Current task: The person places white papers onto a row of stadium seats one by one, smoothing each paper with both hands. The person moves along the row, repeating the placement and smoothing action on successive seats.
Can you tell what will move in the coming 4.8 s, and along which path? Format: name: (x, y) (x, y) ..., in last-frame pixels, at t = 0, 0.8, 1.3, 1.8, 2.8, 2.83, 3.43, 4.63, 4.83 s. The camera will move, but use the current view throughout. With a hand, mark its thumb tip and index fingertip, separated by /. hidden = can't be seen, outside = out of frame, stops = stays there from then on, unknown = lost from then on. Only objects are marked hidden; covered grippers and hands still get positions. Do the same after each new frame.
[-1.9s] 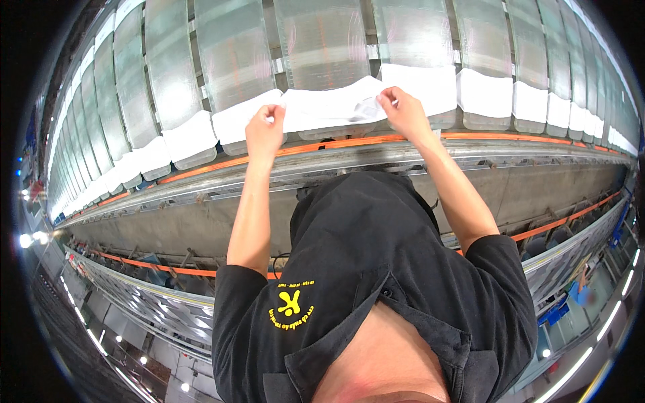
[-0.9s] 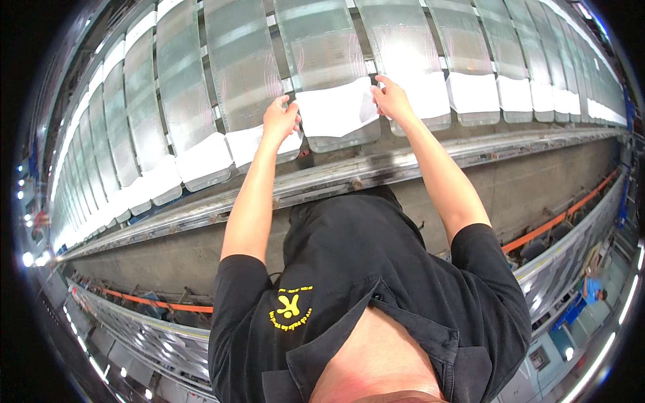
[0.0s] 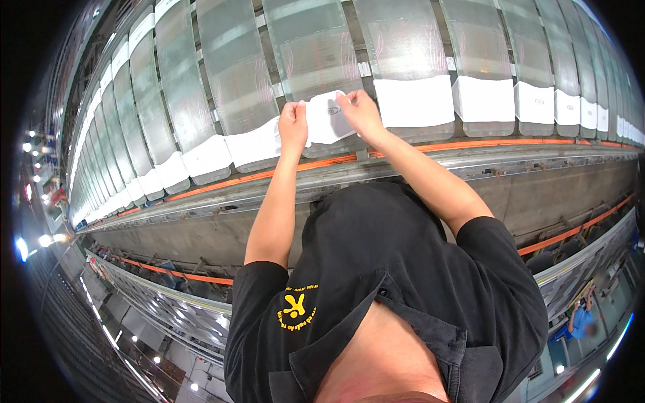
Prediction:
white cloth piece with oval logo: (328, 116) (310, 169) (324, 115) (328, 114) stops
white cloth piece with oval logo: (414, 102) (414, 102) (414, 102) (414, 102) (414, 102) (414, 102) (418, 102) (443, 153) (430, 128)
left hand: (302, 102)/(304, 108) (296, 135)/(300, 140) (275, 108)/(268, 107) (307, 136)/(301, 130) (363, 88)/(355, 79) (364, 88)/(355, 80) (390, 87)/(388, 93) (399, 130)/(402, 136) (371, 107)/(371, 112)
right hand: (340, 98)/(348, 101) (305, 176)/(318, 174) (366, 99)/(375, 89) (363, 125)/(374, 105) (455, 87)/(450, 82) (450, 85)/(445, 79) (435, 81)/(434, 87) (452, 141)/(451, 144) (455, 101)/(454, 102)

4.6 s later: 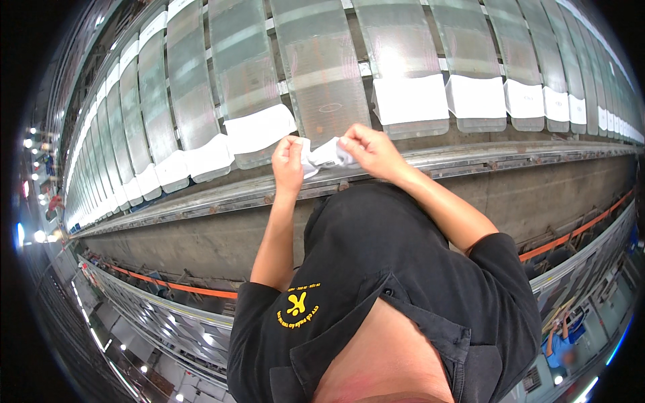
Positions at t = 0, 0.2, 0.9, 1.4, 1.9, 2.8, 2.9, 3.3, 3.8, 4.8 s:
white cloth piece with oval logo: (324, 155) (325, 133) (332, 117) (324, 120) stops
white cloth piece with oval logo: (410, 99) (410, 99) (410, 99) (404, 99) (401, 100) (407, 102) (408, 103) (422, 151) (409, 96) (403, 97)
left hand: (299, 140)/(303, 145) (282, 123)/(285, 127) (303, 136)/(305, 140) (368, 108)/(366, 116) (371, 86)/(356, 84) (402, 99)/(407, 106) (400, 101)/(405, 108) (393, 128)/(395, 137) (374, 95)/(360, 89) (441, 77)/(431, 77)
right hand: (342, 143)/(346, 147) (361, 105)/(365, 107) (363, 128)/(370, 114) (438, 94)/(435, 90) (436, 79)/(434, 72) (413, 101)/(418, 115) (414, 107)/(419, 120) (441, 132)/(443, 138) (449, 94)/(453, 86) (490, 80)/(485, 77)

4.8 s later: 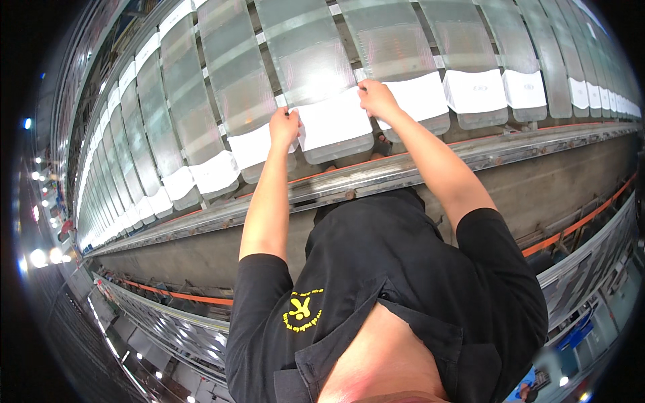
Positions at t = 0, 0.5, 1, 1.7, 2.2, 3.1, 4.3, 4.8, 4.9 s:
white cloth piece with oval logo: (417, 98) (417, 98) (417, 98) (417, 98) (417, 98) (397, 102) (405, 113) (429, 124) (427, 107)
left hand: (295, 111)/(292, 111) (308, 108)/(309, 115) (308, 123)/(319, 134) (290, 108)/(288, 120) (307, 135)/(306, 136) (352, 93)/(348, 97) (395, 109)/(396, 115) (391, 110)/(385, 117) (386, 92)/(381, 99)
right hand: (360, 93)/(360, 89) (352, 94)/(355, 97) (317, 139)/(327, 140) (357, 98)/(365, 95) (362, 131)/(374, 119) (420, 80)/(421, 78) (410, 108)/(410, 107) (453, 100)/(453, 102) (452, 81)/(451, 83)

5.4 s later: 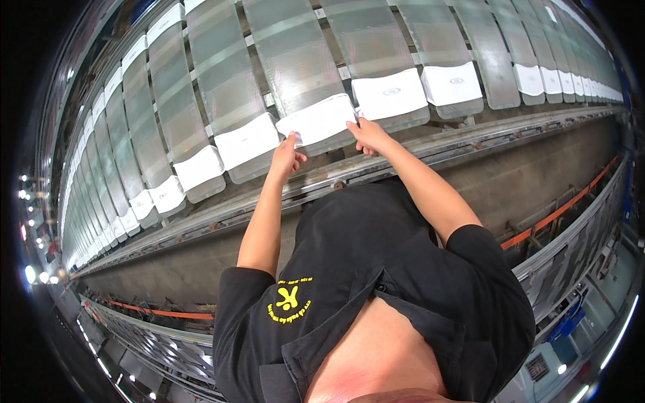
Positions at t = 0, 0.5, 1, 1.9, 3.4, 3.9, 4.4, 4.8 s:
white cloth piece with oval logo: (316, 120) (259, 134) stops
white cloth piece with oval logo: (389, 94) (388, 96) (389, 98) (401, 115) (392, 97) stops
left hand: (292, 132)/(296, 143) (351, 93)/(342, 94) (356, 83)/(352, 85) (385, 104)/(384, 110) (368, 101)/(357, 109) (343, 118)/(343, 132) (415, 75)/(404, 75) (415, 74)/(408, 75)
right hand: (348, 125)/(356, 130) (418, 83)/(420, 77) (411, 77)/(411, 76) (412, 109)/(413, 112) (474, 82)/(471, 83) (473, 79)/(466, 76) (465, 76)/(465, 79) (462, 74)/(463, 76)

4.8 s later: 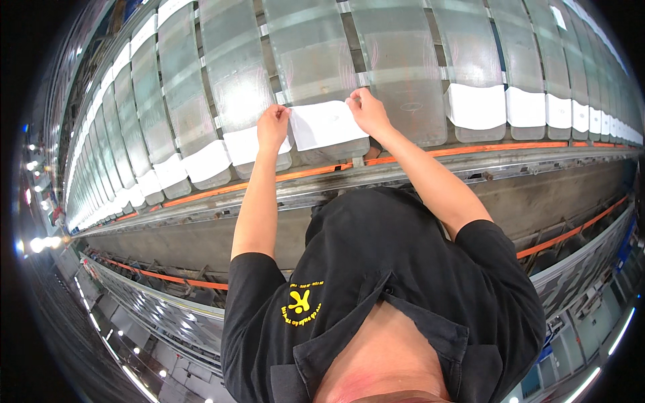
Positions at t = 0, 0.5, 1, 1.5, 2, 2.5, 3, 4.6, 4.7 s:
white cloth piece with oval logo: (326, 124) (321, 120) (325, 172) (331, 131) (349, 125) stops
white cloth piece with oval logo: (476, 106) (476, 106) (476, 106) (476, 106) (476, 106) (467, 103) (477, 106) (473, 122) (470, 119)
left hand: (287, 109)/(283, 110) (316, 118)/(316, 124) (312, 144)/(319, 149) (292, 122)/(287, 123) (319, 125)/(317, 123) (435, 84)/(416, 79) (442, 87)/(430, 76) (435, 105)/(425, 106) (433, 102)/(421, 100)
right hand: (346, 103)/(354, 103) (322, 120)/(330, 125) (315, 159)/(319, 157) (369, 104)/(377, 104) (456, 126)/(458, 122) (495, 87)/(495, 83) (502, 90)/(502, 89) (498, 106)/(496, 105) (496, 101)/(496, 99)

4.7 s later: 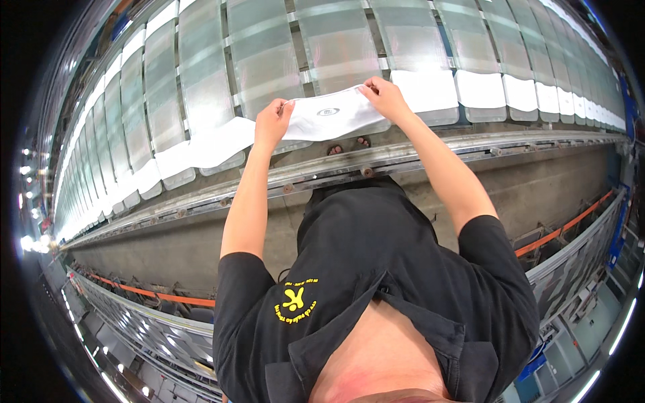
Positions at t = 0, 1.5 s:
white cloth piece with oval logo: (329, 115) (353, 104)
left hand: (290, 107)/(284, 108) (414, 92)/(416, 99)
right hand: (364, 90)/(370, 89) (427, 95)/(425, 100)

